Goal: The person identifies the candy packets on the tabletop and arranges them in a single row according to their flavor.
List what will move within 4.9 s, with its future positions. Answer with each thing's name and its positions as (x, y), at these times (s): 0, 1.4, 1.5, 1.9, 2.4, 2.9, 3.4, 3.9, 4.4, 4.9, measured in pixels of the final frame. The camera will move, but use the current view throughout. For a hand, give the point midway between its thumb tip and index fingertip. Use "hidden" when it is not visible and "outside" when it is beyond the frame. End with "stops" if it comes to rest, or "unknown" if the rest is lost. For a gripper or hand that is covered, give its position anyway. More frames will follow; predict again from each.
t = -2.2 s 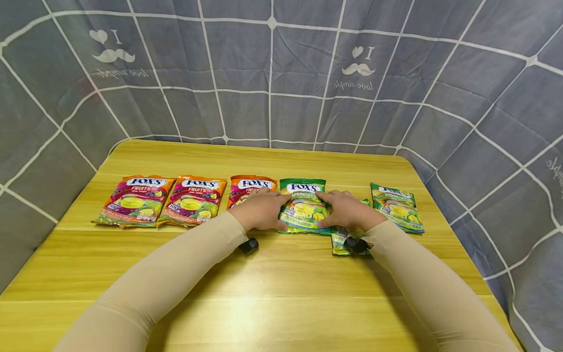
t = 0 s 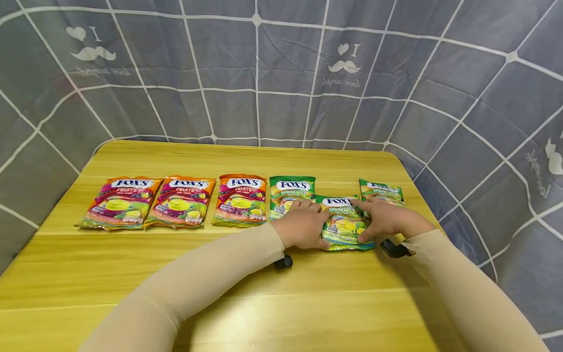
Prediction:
green Fox's candy packet: (344, 223) (347, 215) (347, 213) (346, 206) (346, 204) (346, 205) (345, 204) (345, 205) (346, 204) (346, 198)
left hand: (329, 229) (335, 222) (334, 220) (333, 214) (334, 212) (333, 212) (333, 213) (333, 213) (333, 213) (339, 210)
right hand: (350, 219) (356, 215) (356, 214) (354, 209) (354, 207) (354, 207) (355, 207) (354, 207) (355, 208) (367, 198)

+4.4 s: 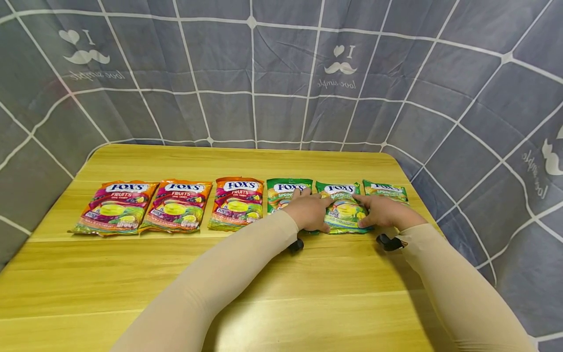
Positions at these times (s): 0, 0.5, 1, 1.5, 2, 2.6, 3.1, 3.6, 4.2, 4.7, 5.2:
green Fox's candy packet: (387, 195) (387, 200) (389, 203) stops
left hand: (331, 215) (337, 213) (370, 208) (378, 222) (379, 218) stops
right hand: (352, 210) (364, 200) (391, 201) (392, 204) (392, 206) (394, 208) stops

